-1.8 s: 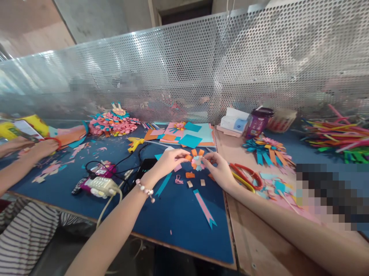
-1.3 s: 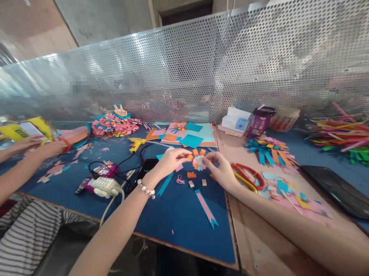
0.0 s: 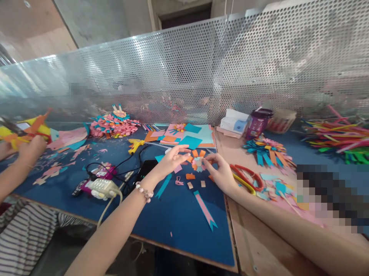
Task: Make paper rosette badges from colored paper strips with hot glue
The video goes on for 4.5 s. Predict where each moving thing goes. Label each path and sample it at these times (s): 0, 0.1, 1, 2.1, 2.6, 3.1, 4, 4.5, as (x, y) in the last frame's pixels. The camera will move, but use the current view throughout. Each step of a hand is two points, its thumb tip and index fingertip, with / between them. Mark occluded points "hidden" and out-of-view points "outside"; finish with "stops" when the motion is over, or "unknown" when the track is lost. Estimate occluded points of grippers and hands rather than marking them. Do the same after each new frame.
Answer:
left hand: (189, 155)/(190, 147) (189, 155)/(191, 147) (193, 154)/(195, 156) (192, 162)/(194, 151) (192, 162)/(193, 149) (191, 161)/(189, 147) (191, 161)/(191, 149) (188, 156)/(192, 150)
right hand: (205, 159)/(206, 161) (205, 159)/(206, 161) (208, 160)/(216, 155) (206, 172)/(195, 168) (209, 171)/(198, 167) (207, 171)/(198, 167) stops

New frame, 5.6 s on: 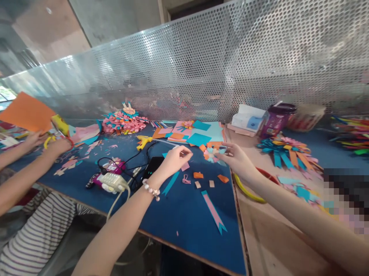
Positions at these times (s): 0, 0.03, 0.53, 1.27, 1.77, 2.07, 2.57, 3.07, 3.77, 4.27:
orange, pink and blue paper rosette: (212, 154) (213, 154) (209, 162) (206, 165) (206, 165) (209, 162) (210, 164) (210, 164) hidden hidden
small orange paper loop: (198, 176) (198, 176) (199, 174) (196, 167) (197, 168) (197, 168) (197, 168) (198, 168) (177, 140) (174, 148)
yellow hot glue gun: (144, 141) (144, 141) (144, 141) (144, 141) (152, 132) (157, 126) (167, 114) (208, 114) (211, 133) (205, 158)
left hand: (194, 155)/(193, 155) (193, 157)/(192, 156) (200, 177)/(198, 175) (199, 171)/(197, 168) (157, 141)/(153, 141) unknown
right hand: (214, 152)/(220, 144) (214, 153)/(220, 145) (212, 159)/(215, 151) (209, 161)/(211, 156) (211, 162)/(213, 159) (214, 159)/(216, 154) (178, 128)/(173, 136) (199, 115)/(201, 118) (199, 134)/(203, 135) (196, 164)/(197, 164)

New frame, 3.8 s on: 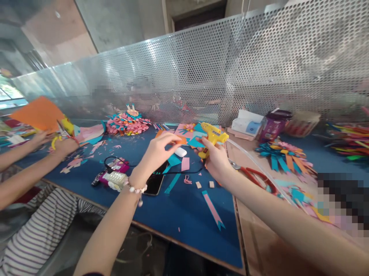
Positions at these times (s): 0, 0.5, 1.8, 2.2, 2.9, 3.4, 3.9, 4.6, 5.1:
small orange paper loop: (180, 142) (177, 149) (177, 155) stops
yellow hot glue gun: (213, 136) (208, 159) (202, 162) (203, 162) (202, 162) (202, 163) (202, 163) (204, 163) (205, 164)
left hand: (181, 145)/(183, 142) (176, 152)/(180, 144) (178, 157)/(183, 149) stops
right hand: (201, 137)/(205, 138) (198, 164)/(199, 165) (195, 168)/(198, 179) (195, 168)/(198, 180) (195, 169)/(199, 181) (195, 170)/(199, 181) (194, 170)/(197, 181) (196, 169)/(194, 177) (196, 168)/(196, 177)

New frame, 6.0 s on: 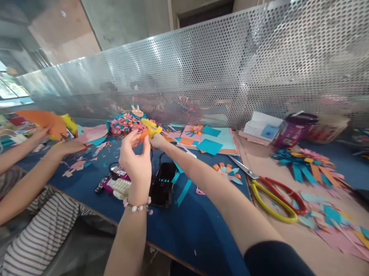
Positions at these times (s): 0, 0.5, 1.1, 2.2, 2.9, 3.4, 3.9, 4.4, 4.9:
small orange paper loop: (144, 135) (154, 139) (191, 159) (202, 168) (204, 170) (205, 171) (206, 168) (203, 170) (203, 171)
yellow hot glue gun: (176, 142) (148, 148) stops
left hand: (147, 139)/(137, 131) (157, 141)/(151, 133) (193, 161)/(193, 159) (204, 172)/(205, 167) (204, 175)/(206, 170) (206, 176)/(208, 171) (205, 171)/(202, 157) (205, 172)/(203, 166) (205, 171)/(202, 167)

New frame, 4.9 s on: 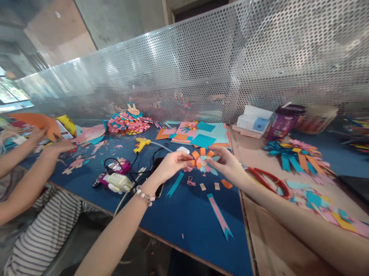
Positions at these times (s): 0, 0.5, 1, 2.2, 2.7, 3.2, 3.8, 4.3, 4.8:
orange, pink and blue paper rosette: (202, 161) (202, 161) (203, 160) (199, 170) stops
left hand: (194, 163)/(192, 159) (193, 162)/(193, 158) (194, 171)/(191, 162) (194, 165)/(196, 154) stops
right hand: (206, 159)/(208, 149) (207, 158)/(208, 148) (207, 158)/(209, 148) (205, 185)/(200, 185) (203, 185)/(199, 183) (204, 186)/(199, 185) (202, 187)/(198, 186) (204, 186)/(199, 185) (203, 185)/(199, 183)

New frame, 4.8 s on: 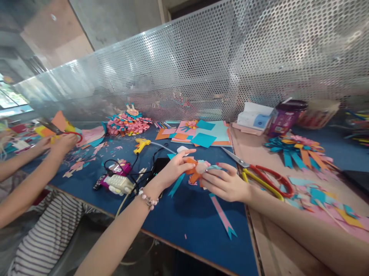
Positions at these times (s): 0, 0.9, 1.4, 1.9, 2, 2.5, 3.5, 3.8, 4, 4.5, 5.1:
orange, pink and blue paper rosette: (200, 169) (200, 169) (200, 169) (199, 170) (199, 170) (200, 169) (208, 147) (210, 163) (212, 168) stops
left hand: (195, 166)/(196, 151) (196, 165)/(197, 151) (196, 161)/(197, 150) (199, 164)/(196, 152) (199, 165)/(196, 152) (196, 162)/(195, 150) (186, 148)/(188, 145) (185, 151)/(185, 147) (188, 154)/(190, 151) (197, 166)/(200, 164) (200, 173)/(204, 173)
right hand: (205, 184)/(201, 183) (205, 184)/(201, 182) (205, 184)/(201, 182) (205, 186)/(199, 183) (205, 186)/(198, 183) (206, 184)/(200, 182) (217, 153)/(213, 145) (213, 157)/(213, 152) (212, 163)/(211, 157) (218, 166)/(231, 169) (231, 179)/(229, 180)

